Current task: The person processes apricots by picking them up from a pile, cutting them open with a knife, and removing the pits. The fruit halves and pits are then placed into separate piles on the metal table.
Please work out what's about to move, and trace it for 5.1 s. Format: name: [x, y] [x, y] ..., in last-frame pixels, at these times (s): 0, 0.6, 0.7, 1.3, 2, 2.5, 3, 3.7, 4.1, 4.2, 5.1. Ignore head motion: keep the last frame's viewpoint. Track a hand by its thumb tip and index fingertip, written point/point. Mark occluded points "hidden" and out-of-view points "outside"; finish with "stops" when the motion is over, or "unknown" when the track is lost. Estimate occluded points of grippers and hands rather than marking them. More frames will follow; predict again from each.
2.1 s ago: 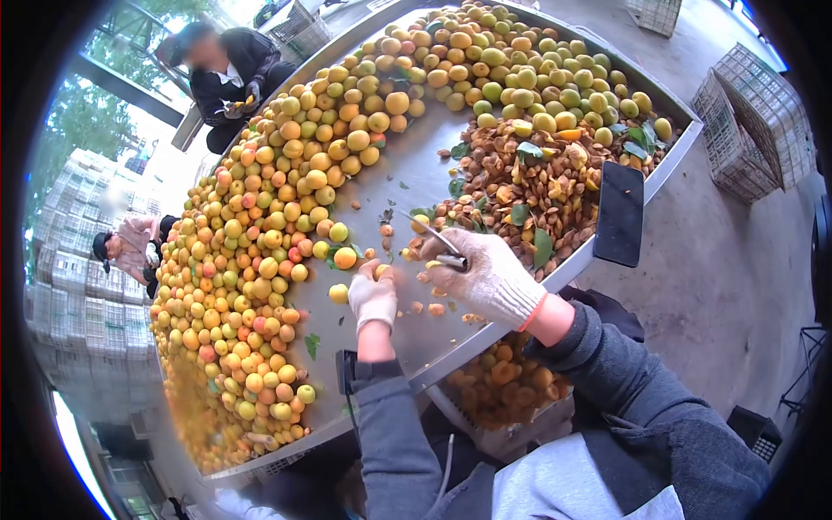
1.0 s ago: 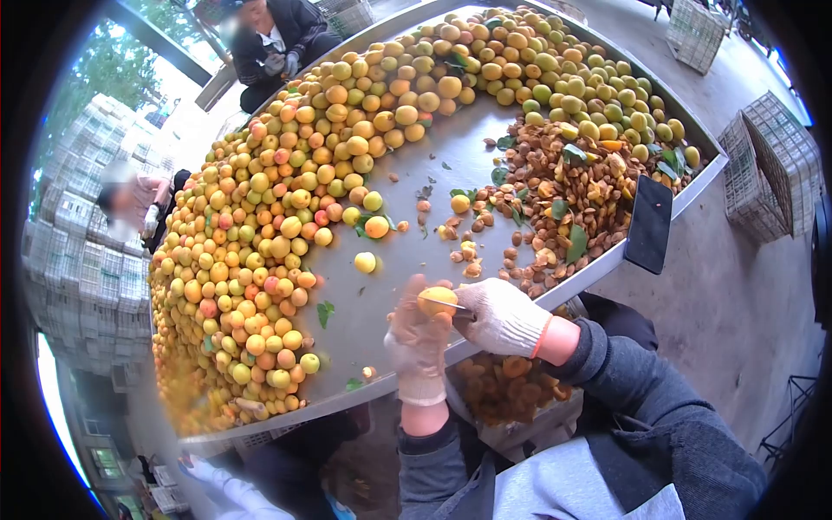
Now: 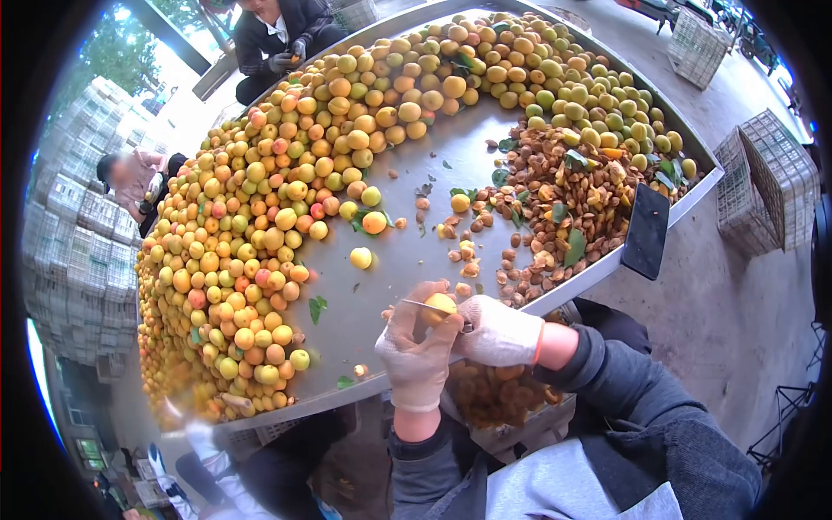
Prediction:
curved knife with red handle: [462, 321] [487, 288] [491, 281] [559, 246] [505, 254] [471, 292] [468, 289] [508, 241] [478, 291] [471, 307] [459, 322]
orange apricot: [438, 309] [451, 300] [451, 302] [450, 319] [486, 343] [448, 318] [441, 297] hidden hidden hidden hidden
yellow-green apricot: [361, 257] [361, 257] [361, 257] [361, 257] [361, 257] [361, 257] [361, 257] [368, 258] [394, 281] [401, 294] [431, 309]
left hand: [459, 317]/[435, 285] [458, 305]/[440, 280] [453, 309]/[437, 284] [419, 300]/[458, 293] [470, 314]/[494, 321] [431, 305]/[445, 293] [446, 301]/[424, 279] [358, 265]/[372, 241] [392, 287]/[389, 258] [401, 303]/[400, 268] [441, 317]/[432, 290]
right hand: [447, 342]/[438, 340] [458, 303]/[455, 274] [458, 303]/[451, 281] [517, 235]/[507, 214] [480, 232]/[467, 222] [456, 294]/[458, 279] [455, 302]/[457, 291] [484, 258]/[487, 252] [467, 302]/[458, 295] [465, 315]/[453, 309] [448, 329]/[437, 315]

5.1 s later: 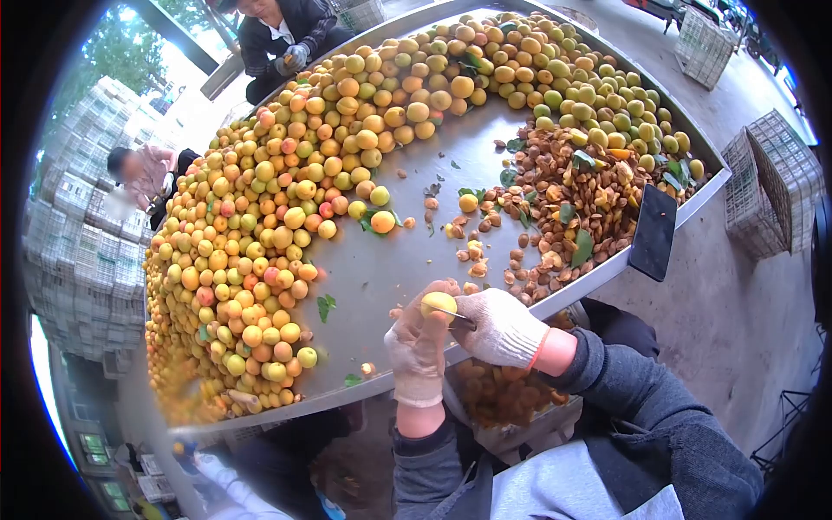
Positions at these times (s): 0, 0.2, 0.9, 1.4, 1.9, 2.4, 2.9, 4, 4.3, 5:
curved knife with red handle: [465, 321] [469, 322] [465, 331] [497, 284] [524, 265] [562, 285] [521, 239] [467, 323] [508, 274] [522, 245]
yellow-green apricot: [438, 308] [448, 310] [442, 313] [464, 304] [418, 325] [474, 328] [489, 335] [473, 344] [468, 347] hidden
large orange-yellow apricot: [382, 222] [382, 222] [382, 222] [382, 222] [382, 222] [382, 222] [382, 222] [382, 222] [382, 222] [408, 230]
left hand: [448, 316]/[439, 289] [469, 317]/[438, 291] [460, 326]/[442, 287] [469, 312]/[454, 281] [377, 313]/[423, 287] [445, 298]/[477, 312] [463, 307]/[481, 319] [425, 293]/[456, 292] [450, 324]/[474, 331] [401, 226]/[403, 215]
right hand: [455, 328]/[444, 314] [465, 330]/[453, 318] [453, 356]/[441, 358] [463, 309]/[455, 287] [492, 286]/[478, 263] [488, 290]/[484, 269] [489, 229]/[478, 223] [457, 331]/[449, 307] [487, 293]/[487, 265] [502, 258]/[497, 243]

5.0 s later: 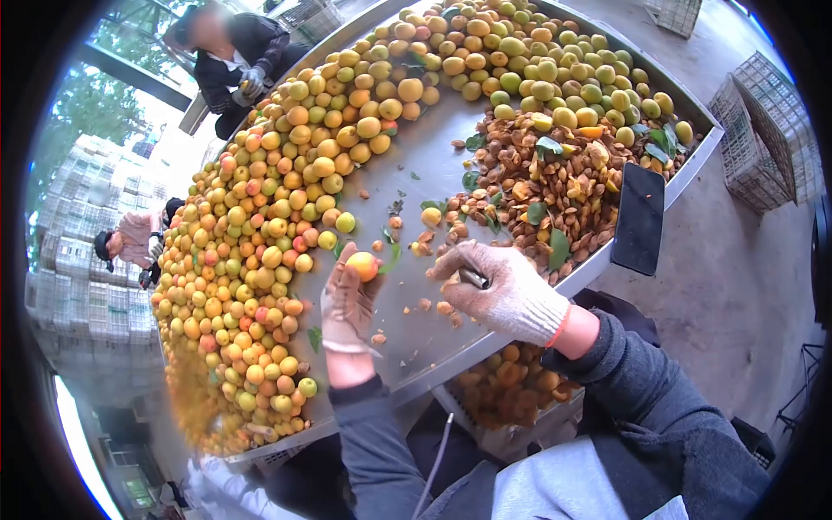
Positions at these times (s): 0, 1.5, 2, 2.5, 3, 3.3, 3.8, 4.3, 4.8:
curved knife with red handle: [471, 274] [436, 356] [434, 352] hidden hidden hidden [511, 276] [493, 255] [479, 237]
large orange-yellow apricot: [361, 266] [378, 347] [391, 351] [398, 350] [405, 362] [399, 364] [428, 358] [400, 363] hidden
broad green leaf: [389, 259] [432, 319] stops
left hand: [353, 265]/[359, 248] [377, 361]/[362, 316] [411, 353]/[377, 321] [408, 376]/[381, 342] [417, 350]/[385, 331] [382, 359]/[393, 331] [395, 349]/[420, 322] [386, 363]/[402, 336] [316, 322]/[307, 306]
right hand: [450, 293]/[443, 275] [435, 366]/[424, 361] [432, 361]/[423, 355] [422, 339]/[412, 334] [423, 338]/[413, 328] [429, 354]/[421, 349] [454, 292]/[443, 278] [427, 335]/[433, 313] [441, 247]/[433, 231]

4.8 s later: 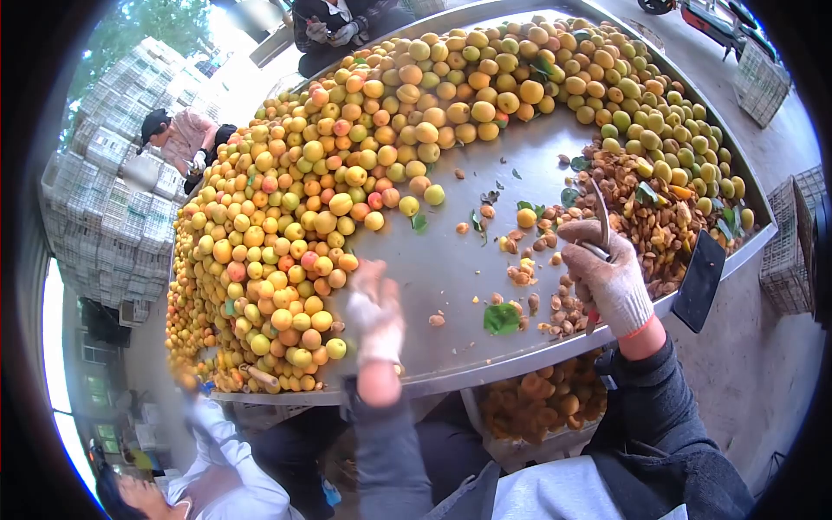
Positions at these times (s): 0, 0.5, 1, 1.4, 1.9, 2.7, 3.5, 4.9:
curved knife with red handle: [603, 253] [553, 278] [526, 345] [515, 338] [516, 355] [542, 319] [627, 285] [600, 268]
small orange apricot: [347, 263] [401, 255] [491, 313] [503, 323] [500, 345] [535, 346] [498, 329] [499, 323]
left hand: [384, 286]/[379, 266] [389, 254]/[395, 241] [467, 317]/[483, 290] [505, 331]/[485, 303] [520, 355]/[495, 317] [536, 355]/[513, 313] [471, 317]/[495, 299] [485, 315]/[492, 301]
right hand: [568, 251]/[561, 234] [526, 289]/[518, 276] [518, 358]/[506, 350] [514, 349]/[502, 344] [508, 362]/[497, 352] [526, 353]/[522, 326] [582, 299]/[570, 284] [580, 239]/[580, 218]

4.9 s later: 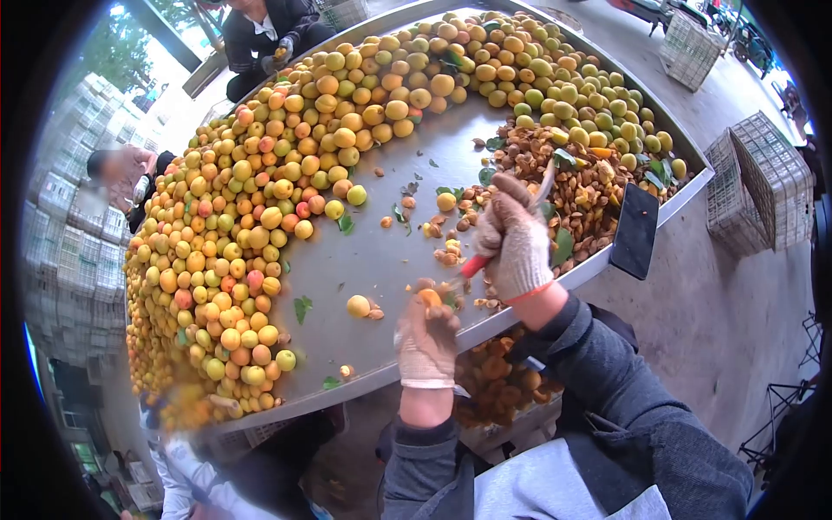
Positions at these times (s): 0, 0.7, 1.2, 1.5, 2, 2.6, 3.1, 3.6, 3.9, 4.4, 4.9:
curved knife with red handle: [517, 227] [456, 289] [496, 242] [486, 270] [455, 295] [446, 323] [444, 322] [440, 329] [444, 328] [447, 325] [441, 321]
small orange apricot: [429, 300] [414, 296] [498, 359] hidden hidden hidden hidden hidden hidden hidden hidden
small yellow-orange apricot: [358, 305] [358, 305] [358, 305] [356, 307] [361, 299] [385, 308] [397, 311] [401, 323] [401, 324] [410, 326] [388, 326]
left hand: [414, 295]/[421, 282] [416, 297]/[401, 285] [463, 359]/[466, 331] [355, 320]/[358, 294] [354, 304]/[353, 282] [378, 323]/[376, 281] [401, 319]/[391, 280] [432, 325]/[403, 292] [430, 330]/[404, 287] [444, 325]/[415, 296] [411, 328]/[404, 290]
right hand: [491, 203]/[489, 184] [431, 305]/[436, 295] [460, 247]/[465, 253] [460, 246]/[449, 251] [433, 312]/[427, 295] [434, 337]/[427, 322] [436, 329]/[416, 309] [429, 352]/[417, 349] [432, 353]/[414, 350] [429, 343]/[417, 331] [428, 337]/[416, 325]

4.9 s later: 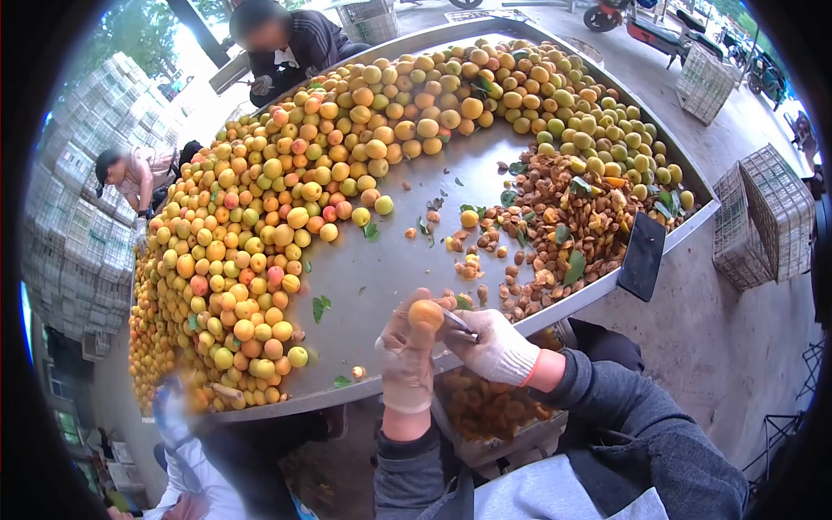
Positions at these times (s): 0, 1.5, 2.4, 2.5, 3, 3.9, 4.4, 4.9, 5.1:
curved knife with red handle: [462, 325] [463, 333] [505, 275] [502, 290] [566, 258] [529, 236] [506, 233] [505, 257] [530, 223]
small yellow-orange apricot: [425, 316] [438, 320] [450, 311] [438, 309] [468, 319] [489, 325] [483, 337] [477, 349] hidden
left hand: [438, 326]/[431, 293] [463, 326]/[438, 295] [444, 309]/[436, 289] [421, 304]/[428, 286] [433, 300]/[468, 301] [459, 296]/[473, 285] [412, 283]/[430, 275] [474, 339]/[471, 323] [454, 322]/[436, 292]
right hand: [448, 340]/[438, 328] [448, 349]/[440, 343] [473, 303]/[462, 296] [486, 307]/[470, 310] [517, 246]/[512, 231] [499, 231]/[494, 217] [474, 247]/[463, 236] [479, 265]/[480, 240] [494, 231]/[493, 215]

